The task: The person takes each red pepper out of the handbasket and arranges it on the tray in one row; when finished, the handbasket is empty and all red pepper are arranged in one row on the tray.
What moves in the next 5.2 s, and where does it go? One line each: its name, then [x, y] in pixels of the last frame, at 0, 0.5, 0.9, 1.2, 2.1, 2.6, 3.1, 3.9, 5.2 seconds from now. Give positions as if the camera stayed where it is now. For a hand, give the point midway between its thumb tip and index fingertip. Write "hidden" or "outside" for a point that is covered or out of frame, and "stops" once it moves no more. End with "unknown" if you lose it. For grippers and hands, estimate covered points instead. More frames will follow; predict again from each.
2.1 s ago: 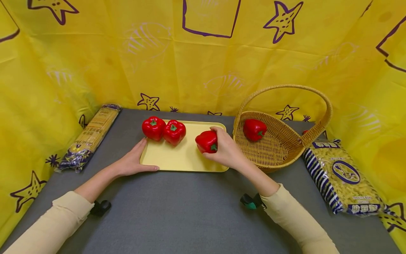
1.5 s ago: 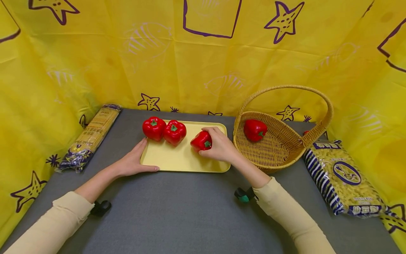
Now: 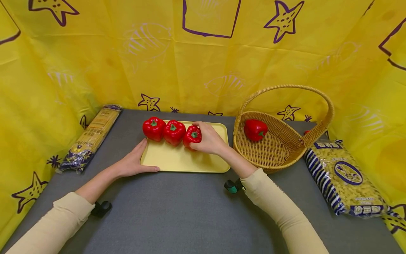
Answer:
right hand: [189, 134] [187, 134] [190, 133] [194, 133] [211, 133] [230, 134] [243, 133] [255, 130] [255, 128]

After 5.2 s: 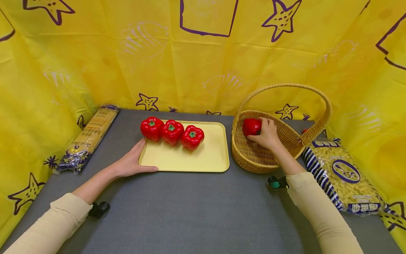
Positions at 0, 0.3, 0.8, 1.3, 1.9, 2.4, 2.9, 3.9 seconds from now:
red bell pepper: [252, 128] [252, 128] [253, 127] [253, 129] [254, 130] [252, 133] [252, 136] [245, 139]
right hand: [253, 127] [253, 127] [254, 127] [253, 127] [254, 129] [253, 132] [252, 134] [245, 138]

